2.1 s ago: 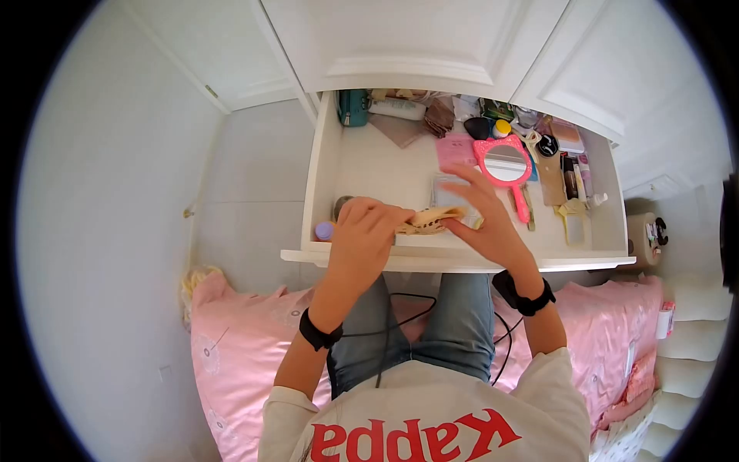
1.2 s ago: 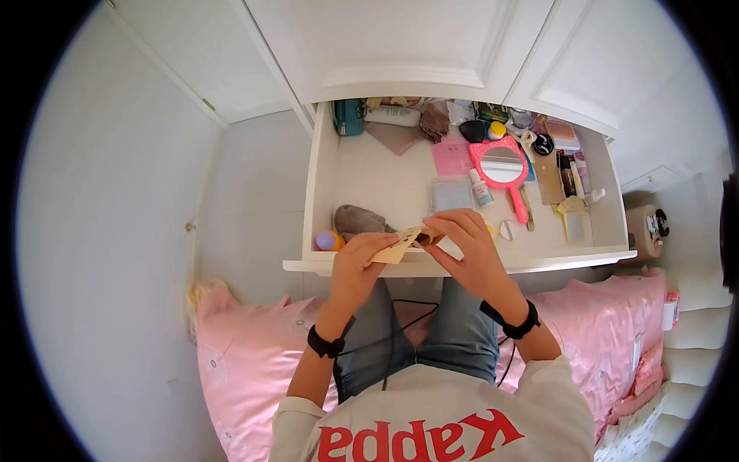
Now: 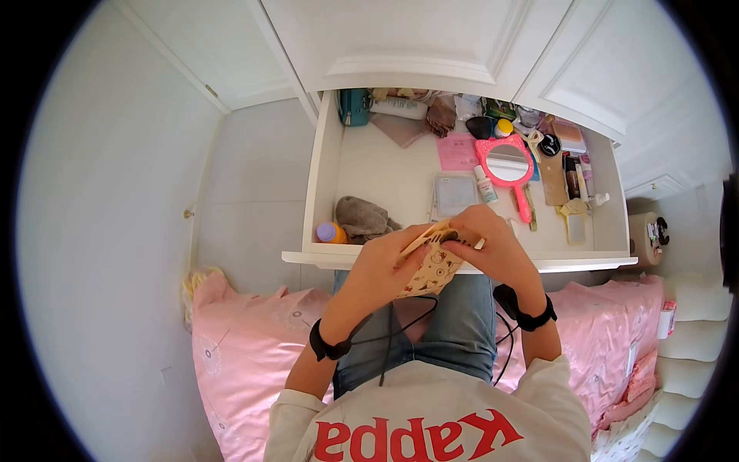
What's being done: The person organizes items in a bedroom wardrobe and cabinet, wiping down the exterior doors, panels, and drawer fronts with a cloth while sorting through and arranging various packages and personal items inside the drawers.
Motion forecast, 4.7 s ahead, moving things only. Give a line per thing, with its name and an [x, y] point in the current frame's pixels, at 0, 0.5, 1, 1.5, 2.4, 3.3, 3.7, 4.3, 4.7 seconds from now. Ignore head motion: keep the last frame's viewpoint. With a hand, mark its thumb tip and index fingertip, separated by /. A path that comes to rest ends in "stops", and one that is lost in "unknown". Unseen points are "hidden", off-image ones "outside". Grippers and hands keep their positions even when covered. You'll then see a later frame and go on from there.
yellow Hello Kitty paper bag: [432, 261] [428, 261] [370, 143] [377, 156] stops
pink printed banknote-style papers: [401, 129] [401, 129] [401, 129] [420, 128] [404, 116] [462, 181] [442, 216] [444, 236] [424, 228]
left hand: [428, 251]/[429, 228] [402, 277]/[407, 252] [347, 149]/[345, 147] [416, 139]/[407, 124] [388, 104]/[383, 104] [434, 155]/[439, 163] [410, 210]/[413, 210] [420, 233]/[421, 220] [401, 220]/[398, 217]
right hand: [451, 245]/[452, 228] [469, 254]/[465, 233] [433, 253]/[435, 228] [430, 251]/[431, 232] [429, 254]/[430, 239] [475, 220]/[484, 195] [457, 243]/[462, 236] [447, 271]/[444, 263] [433, 293]/[428, 287]

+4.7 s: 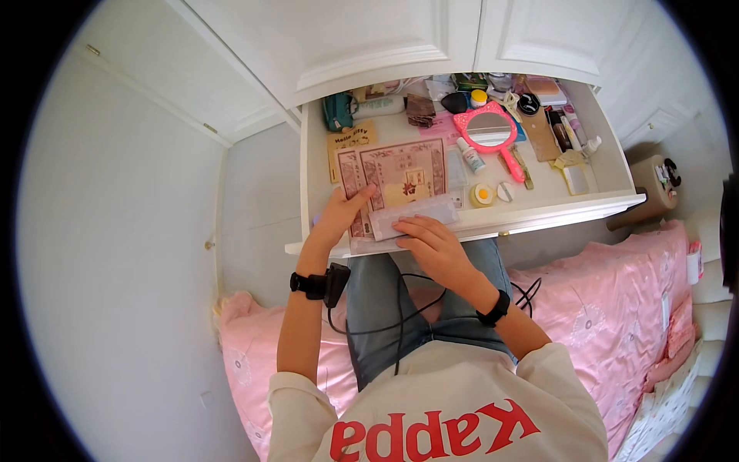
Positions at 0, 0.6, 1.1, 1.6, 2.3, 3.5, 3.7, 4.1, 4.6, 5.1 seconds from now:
pink printed banknote-style papers: [396, 192] [383, 178] [383, 175] [388, 198] [381, 195] [377, 198] [369, 199] [376, 194] [374, 195] [374, 204]
left hand: [373, 188]/[374, 189] [357, 180]/[362, 176] [353, 177]/[353, 179] [357, 197]/[364, 181] [356, 199]/[354, 189] [357, 200]/[361, 194] [345, 193]/[349, 186] [349, 190]/[353, 180] [342, 184]/[345, 171] [343, 189]/[340, 174]
right hand: [414, 250]/[405, 243] [407, 239]/[401, 226] [418, 232]/[420, 218] [419, 221]/[419, 217] [415, 213]/[413, 206] [405, 260]/[397, 250] [409, 262]/[394, 249] [413, 217]/[431, 184] [405, 234]/[404, 203] [417, 222]/[411, 207]

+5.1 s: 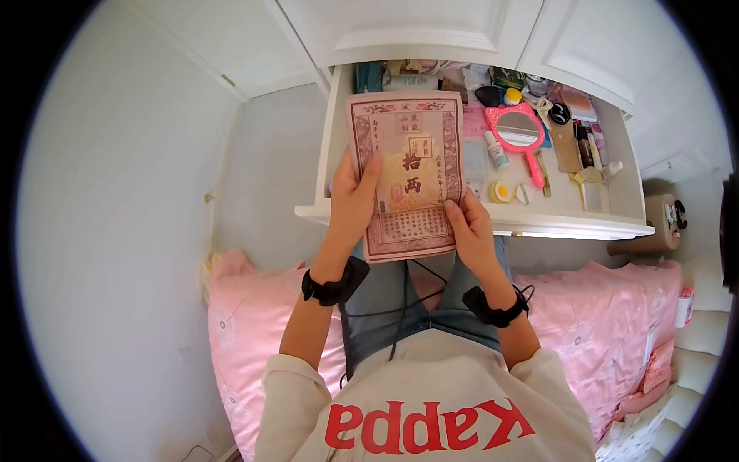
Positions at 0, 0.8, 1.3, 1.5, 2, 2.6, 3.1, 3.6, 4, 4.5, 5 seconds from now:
pink printed banknote-style papers: [408, 176] [404, 176] [401, 178] [402, 179] [419, 188] [425, 198] [429, 212] [427, 223] [414, 199] stops
left hand: [378, 154]/[375, 138] [368, 156]/[359, 148] [366, 153]/[359, 149] [371, 153]/[362, 150] [389, 164]/[382, 152] [399, 170]/[389, 150] [402, 187]/[389, 153] [409, 197]/[409, 192] [382, 163]/[385, 169] [374, 166]/[378, 170] [365, 172]/[377, 170]
right hand: [445, 203]/[441, 187] [430, 249]/[428, 213] [432, 256]/[428, 217] [435, 253]/[428, 216] [445, 235]/[438, 203] [444, 239]/[443, 204] [445, 239]/[440, 216] [450, 241]/[442, 220] [493, 219]/[464, 187] [439, 260]/[437, 227] [444, 229]/[441, 212]

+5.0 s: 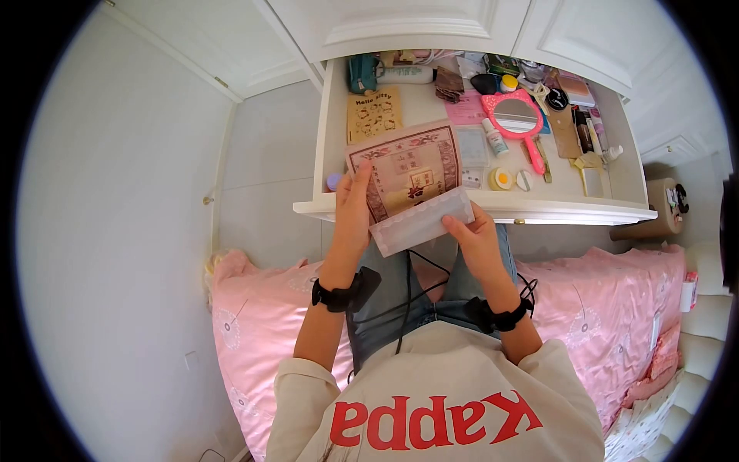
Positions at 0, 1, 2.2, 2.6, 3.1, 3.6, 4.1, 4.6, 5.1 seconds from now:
pink printed banknote-style papers: [411, 188] [448, 239] [470, 197] [418, 83] [418, 93] [411, 87] [422, 83] stops
gray cleaning cloth: hidden [389, 182] [389, 182] [389, 182] [389, 182] [389, 182] [389, 182] [367, 169] [392, 188]
left hand: [361, 163]/[373, 160] [425, 244]/[427, 224] [458, 202]/[446, 198] [415, 83]/[407, 95] [414, 93]/[412, 102] [413, 87]/[398, 86] [468, 133]/[452, 122] [412, 165]/[401, 156] [393, 182]/[384, 176]
right hand: [446, 218]/[441, 201] [473, 192]/[450, 187] [479, 199]/[484, 173] [479, 177]/[487, 152] [474, 180]/[479, 160] [472, 180]/[479, 163] [473, 180]/[479, 171] stops

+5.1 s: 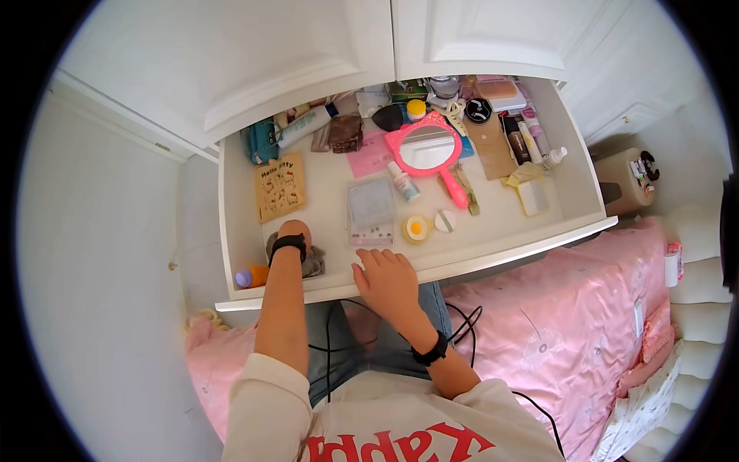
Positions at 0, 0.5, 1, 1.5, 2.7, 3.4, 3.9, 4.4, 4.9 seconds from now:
gray cleaning cloth: [309, 259] [330, 260] [310, 308] [310, 300] [348, 312] [354, 294] [360, 281] [378, 352] [353, 363]
white drawer of cosmetics and personal items: [406, 199] [406, 199] [406, 199] [406, 199] [398, 253] [412, 260] [392, 252] stops
left hand: [306, 256]/[298, 250] [341, 251]/[337, 249] [294, 361]/[306, 354] [313, 313]/[295, 295] [353, 331]/[345, 333] [348, 309]/[352, 308] [389, 300]/[383, 297] [384, 374]/[383, 379] [333, 353]/[329, 350]
right hand: [357, 266]/[363, 256] [358, 269]/[364, 256] [340, 327]/[326, 276] [317, 311]/[297, 280] [361, 322]/[346, 320] [372, 307]/[358, 304] [393, 298]/[390, 287] [378, 356]/[366, 330] [400, 262]/[407, 250]

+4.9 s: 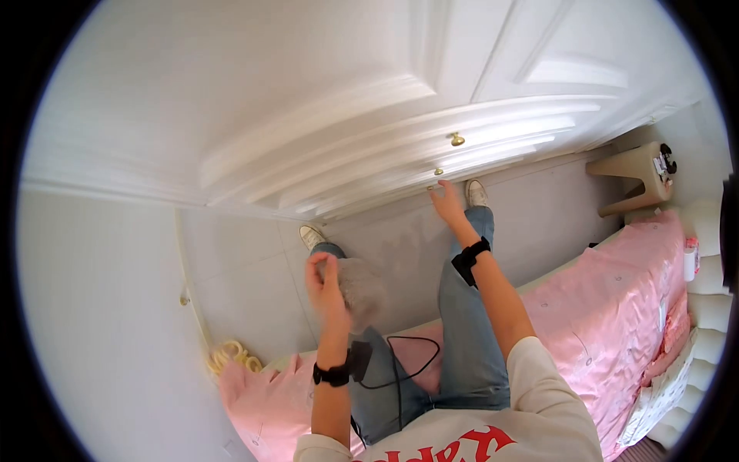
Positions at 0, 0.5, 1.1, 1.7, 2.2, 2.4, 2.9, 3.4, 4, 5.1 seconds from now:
gray cleaning cloth: [357, 291] [350, 166] [365, 181] [380, 244] [327, 270] [324, 266] [369, 311] [366, 298] [532, 274] hidden
white drawer of snack packages: [421, 173] [415, 143] [433, 148] [429, 198] [425, 213] [419, 209] [400, 282] [411, 261] hidden hidden
left hand: [329, 260]/[325, 257] [347, 165]/[349, 154] [361, 190]/[367, 182] [373, 249]/[367, 224] [313, 276]/[309, 257] [313, 270]/[309, 254] [354, 317]/[354, 311] [362, 315]/[357, 307] unknown
right hand: [430, 192]/[439, 182] [426, 175]/[435, 172] [429, 180]/[434, 185] [444, 232]/[447, 231] [441, 251]/[448, 241] [430, 240]/[433, 224] [431, 237]/[432, 225] [427, 196]/[432, 176] [450, 315]/[468, 198] unknown

